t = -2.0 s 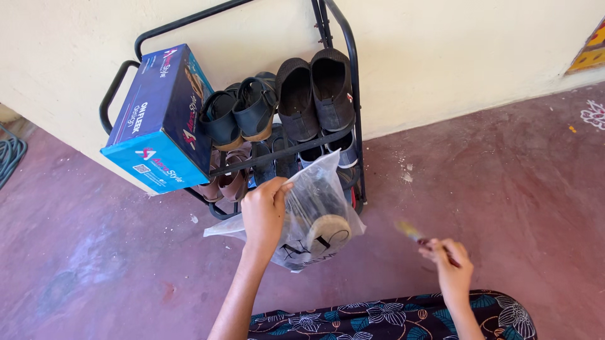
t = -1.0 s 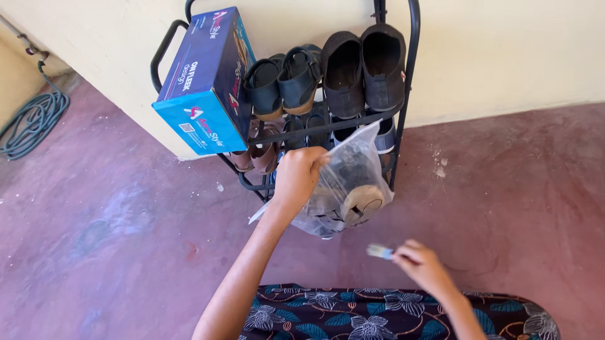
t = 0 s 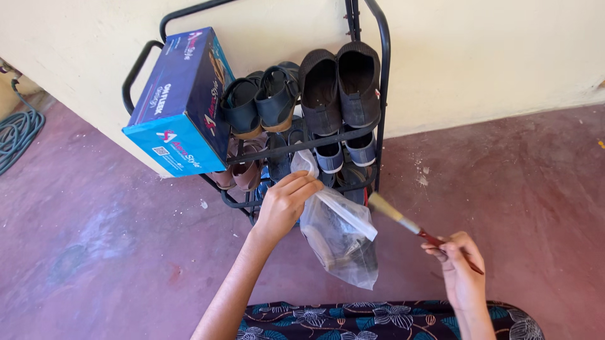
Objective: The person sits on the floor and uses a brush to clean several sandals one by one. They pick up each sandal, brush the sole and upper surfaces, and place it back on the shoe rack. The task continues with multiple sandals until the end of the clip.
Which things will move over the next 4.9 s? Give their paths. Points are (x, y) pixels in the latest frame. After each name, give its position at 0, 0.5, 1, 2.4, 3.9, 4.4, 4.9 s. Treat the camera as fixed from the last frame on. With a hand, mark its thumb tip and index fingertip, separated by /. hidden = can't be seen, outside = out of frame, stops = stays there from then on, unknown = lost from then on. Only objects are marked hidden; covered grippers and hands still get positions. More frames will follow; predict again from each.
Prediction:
paintbrush with red handle: (423, 233) (424, 233) (402, 203) (406, 221) stops
clear plastic bag of sandals: (338, 231) (304, 234) (281, 245) (334, 261) (279, 213) (277, 207) (283, 207)
left hand: (305, 193)/(317, 183) (267, 196)/(276, 189) (237, 214)/(247, 203) (288, 290)/(292, 269) (267, 214)/(256, 198) (271, 239)/(255, 207) (274, 238)/(254, 207)
right hand: (439, 246)/(435, 252) (424, 245)/(426, 243) (400, 221)/(398, 216) (373, 251)/(364, 251) (295, 201)/(304, 190) (298, 231)/(299, 200) (311, 221)/(311, 194)

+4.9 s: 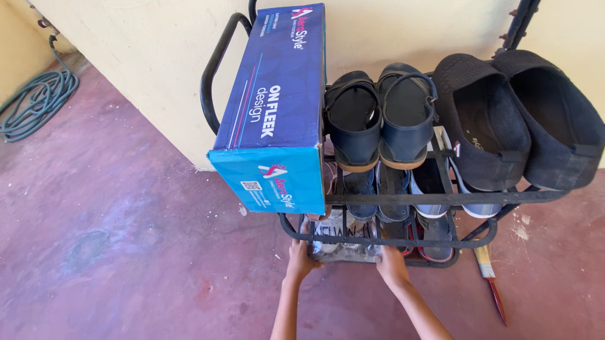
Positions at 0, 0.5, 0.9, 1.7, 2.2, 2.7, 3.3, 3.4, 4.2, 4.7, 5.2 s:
paintbrush with red handle: (489, 274) (489, 274) (489, 274) (489, 274) (489, 274) (489, 274) (496, 272) (516, 270) (456, 269) (454, 256) (441, 255)
left hand: (320, 266)/(301, 226) (290, 250)/(289, 250) (303, 239)/(294, 231) (352, 247)/(332, 207) (303, 253)/(298, 249) (293, 262)/(288, 255) (281, 297)/(283, 276) (282, 301)/(286, 274) outside outside outside
right hand: (372, 255)/(379, 224) (391, 259)/(391, 257) (366, 247)/(375, 217) (353, 234)/(361, 201) (380, 261)/(387, 255) (408, 267)/(410, 261) (503, 293)/(514, 295) (530, 293)/(532, 296) (499, 327)/(504, 316) (487, 314)/(490, 304) (468, 321)/(469, 308)

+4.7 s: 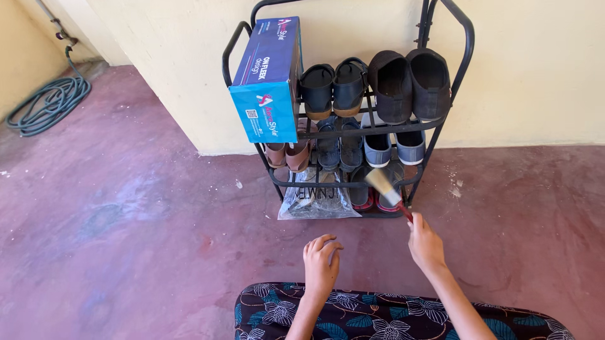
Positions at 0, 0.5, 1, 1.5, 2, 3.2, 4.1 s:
paintbrush with red handle: (398, 202) (389, 202) (390, 208) (383, 228) (383, 205) (395, 225) (391, 216)
left hand: (337, 252)/(340, 247) (343, 249)/(346, 244) (340, 249)/(343, 244) (339, 245)/(341, 240) (342, 244)/(346, 239) (327, 239)/(328, 229) (359, 226)/(354, 219)
right hand: (413, 228)/(415, 221) (401, 234)/(402, 226) (400, 230)/(402, 225) (395, 233)/(394, 228) (397, 226)/(399, 224) (402, 222)/(400, 221) (403, 213)/(399, 212)

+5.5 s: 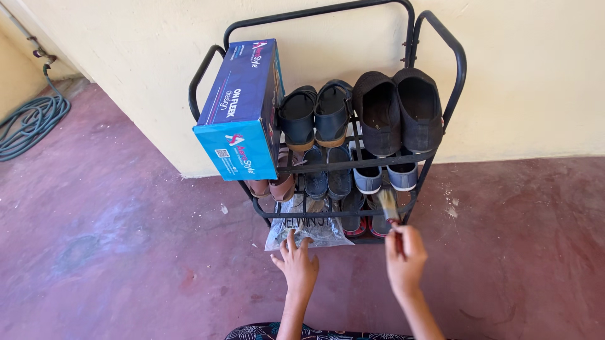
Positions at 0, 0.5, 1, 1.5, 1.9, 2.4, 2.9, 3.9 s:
paintbrush with red handle: (393, 221) (349, 239) (354, 257) (394, 249) (395, 249) (433, 203) (345, 219) (261, 180)
left hand: (312, 259)/(309, 241) (305, 269)/(299, 258) (288, 243)/(283, 233) (284, 241)/(286, 233) (283, 244)/(284, 236) (303, 244)/(304, 242) (305, 254)/(304, 244) (226, 233)/(230, 221)
right hand: (391, 230)/(393, 229) (349, 247)/(351, 244) (357, 269)/(355, 266) (393, 252)/(394, 250) (400, 251)/(398, 249) (444, 215)/(442, 213) (366, 228)/(364, 229) (274, 206)/(274, 197)

